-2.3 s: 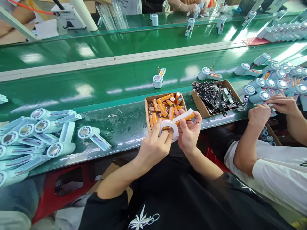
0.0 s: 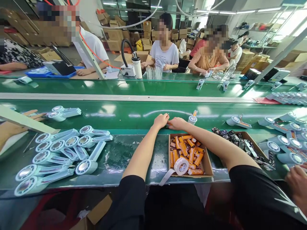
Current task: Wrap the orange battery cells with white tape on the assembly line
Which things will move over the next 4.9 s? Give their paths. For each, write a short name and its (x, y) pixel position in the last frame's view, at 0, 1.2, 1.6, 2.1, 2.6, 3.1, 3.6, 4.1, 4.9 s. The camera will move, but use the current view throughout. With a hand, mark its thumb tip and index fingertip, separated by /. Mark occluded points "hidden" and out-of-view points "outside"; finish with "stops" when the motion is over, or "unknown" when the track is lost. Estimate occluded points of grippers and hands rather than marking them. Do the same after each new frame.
white tape roll: (181, 166) (182, 162) (173, 168) (161, 187) (163, 181) (165, 176) (169, 185) (171, 180) (182, 163)
orange battery cell: hidden hidden hidden hidden hidden (206, 155) (190, 180) (187, 181) (228, 157)
left hand: (168, 117)/(167, 119) (176, 168)/(183, 168) (175, 172)/(178, 168) (158, 203)/(161, 192) unknown
right hand: (169, 128)/(168, 125) (187, 147)/(181, 143) (184, 196)/(174, 177) (216, 191)/(214, 198) (181, 170)/(179, 164) (202, 154)/(196, 146) (190, 186)/(183, 174) (186, 186)/(182, 183) (234, 154)/(234, 144)

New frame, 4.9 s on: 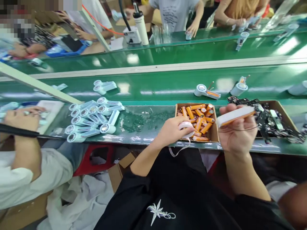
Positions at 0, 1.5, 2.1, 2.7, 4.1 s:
white tape roll: (186, 130) (183, 127) (183, 127) (182, 124) (178, 138)
orange battery cell: (236, 117) (180, 92) (191, 90) (213, 87) (213, 87)
orange battery cell: hidden hidden hidden (201, 122) (197, 132)
light blue fan housing: (110, 125) (175, 92) (175, 91) (207, 82) (207, 82)
left hand: (192, 131)/(190, 126) (174, 88)/(175, 88) (177, 85)/(178, 86) (183, 129)/(185, 128) (173, 143)/(185, 141)
right hand: (245, 115)/(250, 105) (178, 93)/(177, 90) (178, 96)/(178, 93) (208, 124)/(202, 119) (196, 135)/(199, 126)

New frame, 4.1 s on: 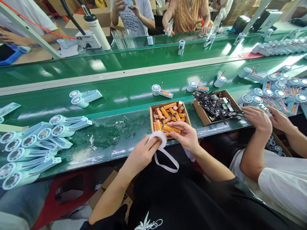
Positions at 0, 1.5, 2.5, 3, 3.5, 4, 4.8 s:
white tape roll: (158, 140) (162, 129) (162, 129) (162, 129) (162, 129) (162, 129) (153, 130)
orange battery cell: (171, 130) (200, 120) (141, 84) (140, 92) (155, 92) (181, 91) (181, 91)
light blue fan housing: (85, 100) (85, 100) (137, 96) (138, 94) (144, 83) (176, 88) (176, 88)
light blue fan housing: (80, 95) (80, 95) (80, 95) (80, 95) (99, 87) (111, 122) (109, 128)
left hand: (153, 147)/(164, 141) (140, 113)/(142, 112) (138, 94)/(139, 95) (141, 90)/(142, 92) (107, 91)/(106, 87) (115, 130)/(115, 122) (155, 137)/(160, 132)
right hand: (171, 133)/(172, 124) (199, 120)/(206, 111) (144, 90)/(141, 86) (146, 98)/(144, 95) (152, 92)/(152, 91) (168, 111)/(167, 112) (177, 135)/(174, 133)

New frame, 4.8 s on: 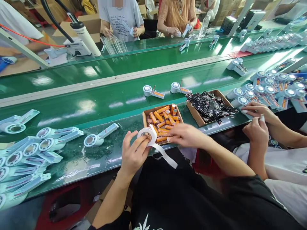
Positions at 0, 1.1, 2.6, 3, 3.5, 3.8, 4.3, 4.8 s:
white tape roll: (147, 136) (159, 146) (156, 145) (160, 142) (165, 143) (178, 161) (161, 131) (161, 131)
orange battery cell: hidden (167, 135) (165, 143) (168, 140) (175, 130) (200, 110) (187, 130) (178, 136)
light blue fan housing: (100, 137) (100, 137) (100, 137) (100, 137) (100, 137) (100, 137) (100, 137) (106, 132)
left hand: (149, 144)/(153, 139) (158, 154)/(162, 151) (153, 152)/(160, 149) (159, 149)/(164, 145) (165, 148)/(170, 144) (171, 162)/(178, 162) (123, 139)/(123, 135) (108, 137)/(109, 133)
right hand: (172, 140)/(168, 137) (173, 143)/(172, 130) (169, 147)/(167, 133) (168, 142)/(165, 129) (173, 132)/(178, 121) (196, 114)/(202, 102) (189, 131)/(197, 128) (180, 139)/(186, 137)

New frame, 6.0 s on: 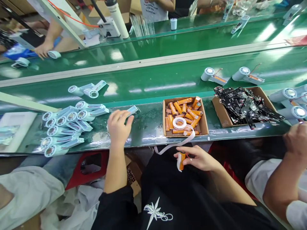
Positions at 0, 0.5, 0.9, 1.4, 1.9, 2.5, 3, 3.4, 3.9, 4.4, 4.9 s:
white tape roll: (179, 123) (179, 123) (179, 123) (179, 123) (180, 123) (160, 129) (170, 135) (177, 141) (175, 139) (177, 134) (181, 139)
orange battery cell: (181, 161) (199, 100) (170, 83) (182, 83) (200, 84) stops
orange battery cell: hidden hidden hidden hidden hidden hidden (198, 120) (190, 131) (188, 140) (190, 135) (217, 121)
light blue fan housing: (127, 113) (159, 89) (161, 88) (162, 89) (170, 85) stops
left hand: (135, 120)/(136, 118) (156, 93)/(157, 95) (163, 85)/(164, 86) (165, 82)/(167, 85) (182, 130)/(183, 126) (161, 135)/(162, 132) (168, 141)/(172, 138) (173, 145)/(180, 144) (172, 144)/(178, 142) (176, 140)/(183, 137) (185, 144)/(190, 140)
right hand: (182, 164)/(175, 150) (197, 104)/(204, 94) (171, 85)/(169, 81) (168, 94)/(165, 91) (188, 132)/(188, 127) (190, 124)/(190, 116) (204, 127)/(206, 120) (198, 141)/(193, 144) (187, 146)/(186, 131) (188, 139)/(188, 120) (208, 125)/(219, 113)

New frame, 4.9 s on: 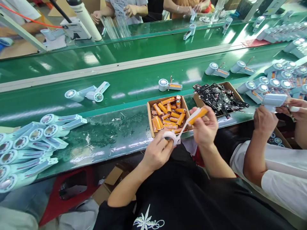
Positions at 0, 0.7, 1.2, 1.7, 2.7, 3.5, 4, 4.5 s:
white tape roll: (169, 138) (181, 140) (168, 122) (168, 122) (168, 122) (150, 133) (134, 132) (154, 144)
orange battery cell: (197, 116) (248, 85) (228, 123) (187, 85) (146, 92) (160, 83) stops
light blue fan housing: (100, 93) (100, 93) (100, 90) (137, 93) (139, 91) (153, 86) stops
left hand: (173, 142)/(177, 138) (176, 146)/(183, 143) (113, 97)/(106, 90) (140, 99)/(142, 97) (144, 85)/(146, 87) (148, 136)/(152, 134) (140, 139)/(137, 136) (154, 149)/(158, 148)
right hand: (191, 121)/(199, 109) (231, 96)/(247, 84) (222, 123)/(234, 115) (198, 96)/(206, 75) (149, 97)/(147, 93) (166, 154)/(167, 155) (161, 134)/(155, 125) (175, 138)/(169, 143)

